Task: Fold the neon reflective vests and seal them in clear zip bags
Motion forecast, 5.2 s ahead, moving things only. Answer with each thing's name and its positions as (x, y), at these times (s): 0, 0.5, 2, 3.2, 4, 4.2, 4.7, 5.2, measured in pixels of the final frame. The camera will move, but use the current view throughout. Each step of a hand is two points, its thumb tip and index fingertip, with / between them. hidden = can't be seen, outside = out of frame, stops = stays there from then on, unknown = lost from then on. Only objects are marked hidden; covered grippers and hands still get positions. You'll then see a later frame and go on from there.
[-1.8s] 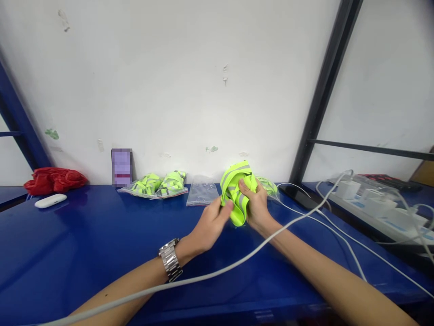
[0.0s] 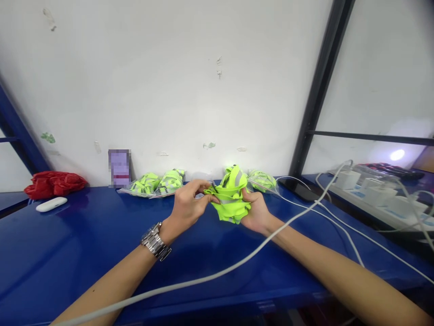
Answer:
neon yellow reflective vest: (230, 196) (222, 210) (216, 205) (218, 202) (224, 207) (224, 211) (229, 206) (229, 210)
clear zip bag: (200, 183) (200, 183) (200, 183) (200, 183) (191, 192) (195, 190) (177, 195) (173, 206)
left hand: (210, 195)/(211, 191) (204, 204)/(198, 210) (227, 204)/(218, 200) unknown
right hand: (237, 189)/(227, 189) (226, 214)/(219, 206) (217, 215)/(224, 206) (214, 206)/(215, 201) (219, 198)/(218, 207) (218, 203)/(220, 212) (222, 197)/(225, 205) (223, 203)/(229, 212)

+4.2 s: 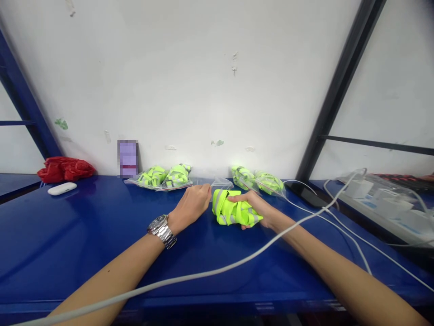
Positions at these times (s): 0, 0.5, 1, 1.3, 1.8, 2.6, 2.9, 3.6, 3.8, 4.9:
neon yellow reflective vest: (235, 208) (240, 204) (239, 208) (240, 211) (243, 218) (238, 220) (238, 221) (234, 214) (233, 214) hidden
clear zip bag: (211, 185) (195, 188) (189, 198) (190, 200) (192, 206) (191, 203) (189, 203) (188, 197) (187, 196) (194, 219)
left hand: (210, 192)/(209, 197) (223, 204)/(219, 210) (222, 228)/(225, 185) (225, 233)/(226, 193) (227, 238)/(231, 187) (220, 226)/(234, 179) (219, 226)/(243, 185) (210, 222)/(229, 180) (211, 223)/(227, 179) (228, 225)/(237, 189)
right hand: (229, 200)/(230, 210) (233, 194)/(236, 203) (234, 201)/(239, 210) (234, 205)/(238, 213) (233, 211)/(239, 218) (227, 218)/(248, 214) (226, 217)/(238, 212) (223, 208)/(230, 212) (223, 211)/(230, 214) unknown

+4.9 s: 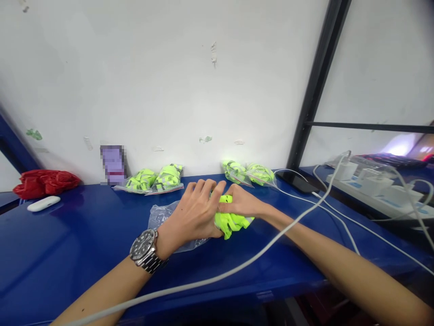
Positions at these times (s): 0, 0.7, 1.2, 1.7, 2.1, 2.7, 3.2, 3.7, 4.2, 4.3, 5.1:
neon yellow reflective vest: hidden (227, 217) (229, 225) (228, 225) (226, 223) (230, 228) (224, 225) (218, 221) (218, 217) (221, 211) (219, 200)
clear zip bag: (175, 225) (177, 211) (173, 213) (171, 210) (173, 208) (176, 213) (177, 210) (178, 227) (176, 225) (186, 231) (191, 228)
left hand: (217, 224)/(223, 186) (209, 235)/(216, 199) (210, 240)/(218, 208) (211, 233)/(219, 196) (214, 221)/(224, 183) (212, 231)/(232, 185) (212, 228)/(228, 182) (211, 239)/(214, 176) (212, 240)/(210, 175) (217, 239)/(208, 176) (222, 223)/(209, 175)

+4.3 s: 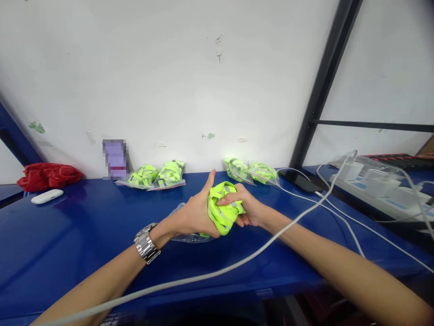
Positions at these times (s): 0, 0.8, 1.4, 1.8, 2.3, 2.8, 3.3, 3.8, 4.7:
neon yellow reflective vest: (224, 207) (221, 196) (218, 200) (222, 205) (223, 212) (223, 215) (222, 215) (220, 219) (216, 218)
clear zip bag: (188, 226) (193, 224) (182, 213) (177, 205) (173, 202) (174, 206) (175, 235) (171, 216) (176, 207)
left hand: (218, 236)/(211, 172) (224, 220)/(211, 172) (224, 231)/(210, 171) (220, 226)/(220, 170) (214, 233)/(227, 180) (211, 248)/(223, 180) (214, 237)/(211, 212) (206, 240)/(216, 201) (216, 232)/(223, 193)
right hand: (217, 205)/(221, 211) (221, 188)/(220, 210) (211, 215)/(212, 203) (216, 221)/(216, 215) (211, 230)/(217, 223) (215, 233)/(216, 216) (222, 233)/(212, 223) (212, 230)/(218, 228) (213, 210)/(213, 190)

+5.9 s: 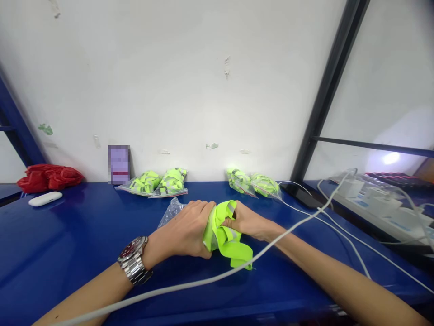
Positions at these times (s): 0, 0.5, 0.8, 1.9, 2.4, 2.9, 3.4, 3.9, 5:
neon yellow reflective vest: (223, 231) (222, 235) (222, 230) (218, 240) (218, 231) (212, 239) (216, 247) (221, 238) (209, 213)
clear zip bag: (176, 216) (177, 217) (179, 214) (181, 214) (190, 218) (181, 214) (181, 217) (195, 216) (205, 212)
left hand: (208, 246)/(218, 218) (214, 242)/(224, 216) (211, 239)/(222, 187) (212, 233)/(221, 190) (213, 235)/(212, 185) (215, 232)/(224, 200) (215, 233)/(235, 207) (222, 253)/(232, 193) (209, 229)/(211, 194)
right hand: (216, 228)/(221, 221) (216, 218)/(219, 215) (214, 218)/(216, 202) (211, 220)/(212, 221) (214, 219)/(213, 199) (208, 221)/(213, 216) (205, 227)/(213, 220) (207, 217)/(205, 213) (211, 208)/(211, 205)

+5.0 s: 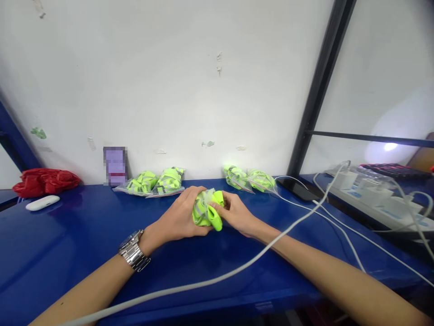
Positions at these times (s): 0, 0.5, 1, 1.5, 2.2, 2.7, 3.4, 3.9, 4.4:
neon yellow reflective vest: (208, 209) (213, 221) (212, 224) (212, 214) (215, 229) (212, 212) (209, 203) (210, 220) (213, 221)
clear zip bag: (203, 209) (211, 221) (210, 222) (211, 214) (216, 227) (213, 211) (210, 203) (211, 220) (213, 220)
left hand: (209, 226)/(209, 191) (212, 237)/(219, 205) (216, 237)/(221, 209) (209, 230)/(213, 199) (217, 242)/(224, 207) (213, 223)/(214, 192) (212, 216)/(209, 186) (219, 229)/(219, 199) (221, 228)/(224, 201)
right hand: (209, 205)/(210, 202) (210, 221)/(216, 210) (211, 217)/(217, 211) (209, 215)/(215, 206) (209, 216)/(221, 216) (214, 200)/(222, 201) (218, 196)/(223, 204) (210, 210)/(223, 217) (216, 212)/(228, 213)

